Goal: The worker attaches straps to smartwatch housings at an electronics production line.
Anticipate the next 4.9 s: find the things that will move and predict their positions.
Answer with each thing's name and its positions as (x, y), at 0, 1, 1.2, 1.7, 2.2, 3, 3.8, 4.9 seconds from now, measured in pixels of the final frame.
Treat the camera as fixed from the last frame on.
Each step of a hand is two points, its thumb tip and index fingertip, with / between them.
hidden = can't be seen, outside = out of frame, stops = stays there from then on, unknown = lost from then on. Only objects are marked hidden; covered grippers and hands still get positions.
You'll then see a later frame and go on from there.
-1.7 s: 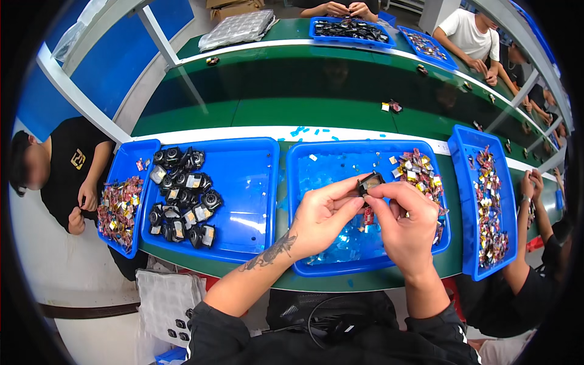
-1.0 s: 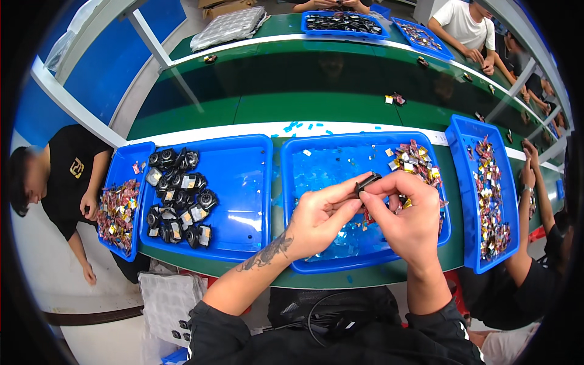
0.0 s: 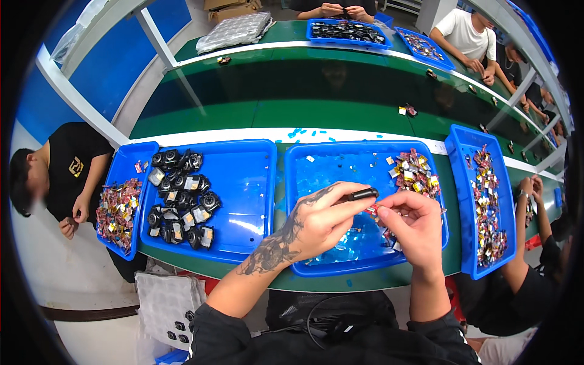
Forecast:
black smartwatch housing with circuit board: (361, 195) (362, 194) (362, 197) (333, 162) (407, 128) stops
black smartwatch housing: hidden hidden hidden hidden hidden (328, 167) (318, 173) (351, 205)
left hand: (350, 211)/(372, 199) (362, 211)/(370, 189) (364, 211)/(369, 180) (336, 185)/(332, 162) (203, 233)/(194, 216) (334, 172)/(330, 145) (326, 171)/(329, 162) (361, 226)/(380, 215)
right hand: (380, 212)/(379, 206) (373, 206)/(388, 185) (374, 203)/(388, 178) (369, 148)/(368, 123) (381, 107)/(386, 102) (423, 169)/(426, 166) (435, 188)/(435, 183) (394, 212)/(393, 197)

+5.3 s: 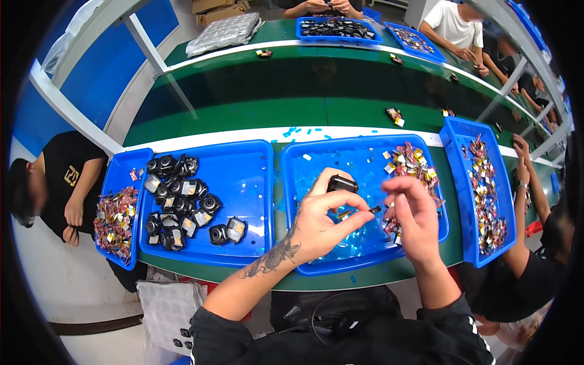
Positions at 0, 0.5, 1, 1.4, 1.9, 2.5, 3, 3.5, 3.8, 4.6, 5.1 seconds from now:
black smartwatch housing: (343, 185) (338, 183) (337, 180) (327, 183) (333, 178) (351, 177) (362, 179) (353, 175) (357, 183) (358, 190) (332, 195)
red circuit board with battery: (351, 214) (373, 211) (368, 204) (358, 189) (356, 190) (355, 202) (353, 212) (358, 199) (369, 206) (370, 195) (365, 188)
left hand: (369, 221)/(365, 211) (364, 217)/(362, 208) (362, 212)/(357, 203) (349, 193)/(353, 166) (349, 189)/(358, 165) (352, 195)/(360, 169) (350, 198)/(360, 172) (342, 186)/(348, 154) (349, 207)/(366, 190) (358, 208)/(360, 174) (356, 202)/(351, 174)
right hand: (388, 200)/(382, 192) (378, 205)/(374, 209) (371, 190)/(370, 185) (376, 187)/(373, 178) (361, 190)/(363, 178) (359, 189)/(364, 187) (364, 194)/(369, 197) (370, 208)/(375, 195) (378, 206)/(379, 197) (368, 204)/(382, 184) (365, 199)/(369, 171)

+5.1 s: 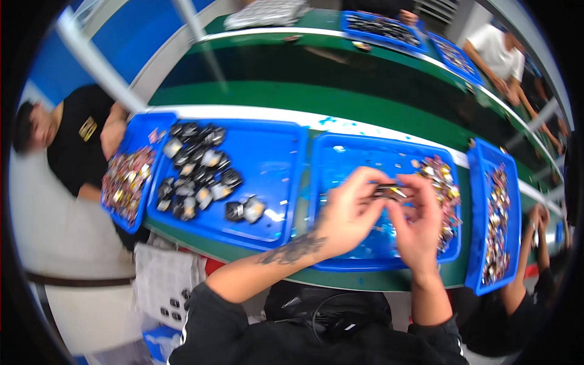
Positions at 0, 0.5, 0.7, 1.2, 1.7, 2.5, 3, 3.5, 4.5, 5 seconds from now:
black smartwatch housing: (387, 192) (416, 110) (441, 121) stops
black smartwatch housing: (254, 210) (256, 206) (278, 188) (366, 162) (362, 167) (379, 192) (377, 188) (372, 184) (389, 180) (393, 183)
red circuit board with battery: hidden hidden hidden hidden (457, 196) (389, 234) (395, 214) (393, 201) (381, 207) (384, 216)
left hand: (385, 204)/(386, 175) (255, 210)/(249, 194) (274, 191)/(269, 183) (372, 170)/(378, 148) (371, 190)/(381, 181) (389, 227)/(398, 214) (390, 221)/(389, 210) (384, 210)/(388, 203) (380, 196)/(392, 168) (380, 202)/(392, 174)
right hand: (393, 203)/(403, 176) (401, 120)/(412, 107) (428, 116)/(431, 108) (432, 206)/(434, 201) (461, 202)/(464, 193) (395, 225)/(400, 210) (400, 205)/(407, 201) (399, 209)/(395, 191) (392, 194)/(395, 188) (391, 195)/(402, 196)

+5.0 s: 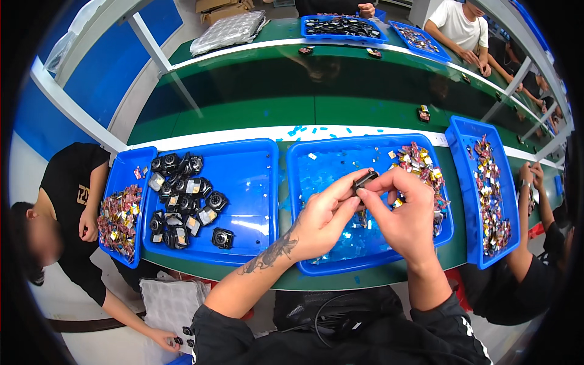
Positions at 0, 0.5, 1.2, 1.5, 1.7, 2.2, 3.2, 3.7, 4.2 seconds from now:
black smartwatch housing: (365, 180) (356, 171) (363, 195) (363, 200) (358, 198) (363, 193) (361, 96) (374, 105) (374, 105)
red circuit board with battery: (362, 214) (368, 195) (376, 220) (379, 209) (375, 204) (377, 196) hidden hidden hidden
left hand: (356, 201)/(363, 171) (351, 196)/(366, 172) (364, 218)/(373, 202) (365, 217)/(368, 211) (362, 214)/(365, 207) (364, 211)/(368, 174) unknown
right hand: (365, 192)/(376, 191) (368, 210)/(377, 193) (381, 214)/(384, 209) (383, 208)/(384, 214) (378, 210)/(385, 202) (371, 205)/(390, 186) (354, 106)/(361, 95) (356, 92)/(364, 82) (227, 238)/(224, 222)

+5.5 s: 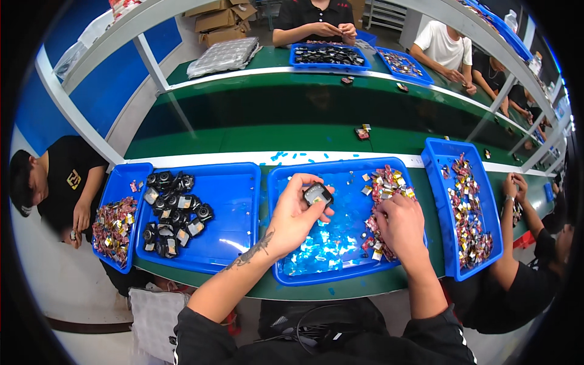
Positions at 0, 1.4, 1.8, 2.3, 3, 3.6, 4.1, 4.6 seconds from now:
black smartwatch housing: (318, 195) (312, 214) (305, 218) (303, 196) (326, 200) (329, 202) stops
red circuit board with battery: hidden (351, 231) (338, 225) (346, 225) (335, 216) (337, 229) (339, 229) (345, 232)
left hand: (322, 201)/(322, 185) (341, 234)/(336, 226) (333, 223)/(332, 216) (311, 195)/(317, 181) (328, 216)/(335, 192) (331, 219)/(339, 194) (327, 219)/(336, 197) (329, 227)/(345, 215)
right hand: (381, 214)/(383, 210) (349, 219)/(349, 225) (347, 213)/(348, 199) (353, 214)/(349, 204) (340, 212)/(342, 207) (343, 214)/(344, 211) (344, 213)/(358, 204) (354, 230)/(356, 217)

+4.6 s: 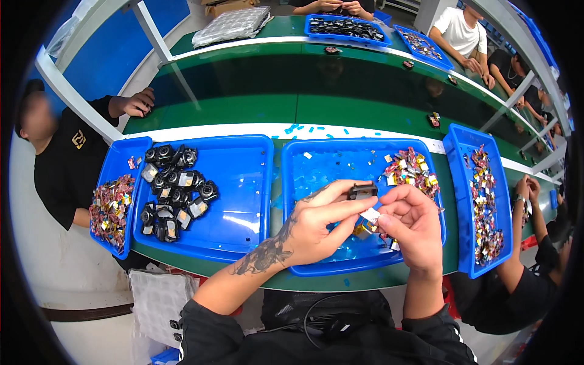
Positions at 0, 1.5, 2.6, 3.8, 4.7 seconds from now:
black smartwatch housing: (362, 192) (365, 192) (370, 107) (384, 112) (384, 112)
black smartwatch housing: hidden hidden hidden (329, 184) (309, 177)
left hand: (352, 213)/(372, 200) (355, 213)/(368, 192) (190, 190)/(193, 174) (349, 201)/(351, 200) (317, 176)/(322, 156)
right hand: (380, 218)/(383, 203) (365, 211)/(381, 202) (374, 110)/(385, 97) (351, 218)/(358, 209) (361, 225)/(357, 217)

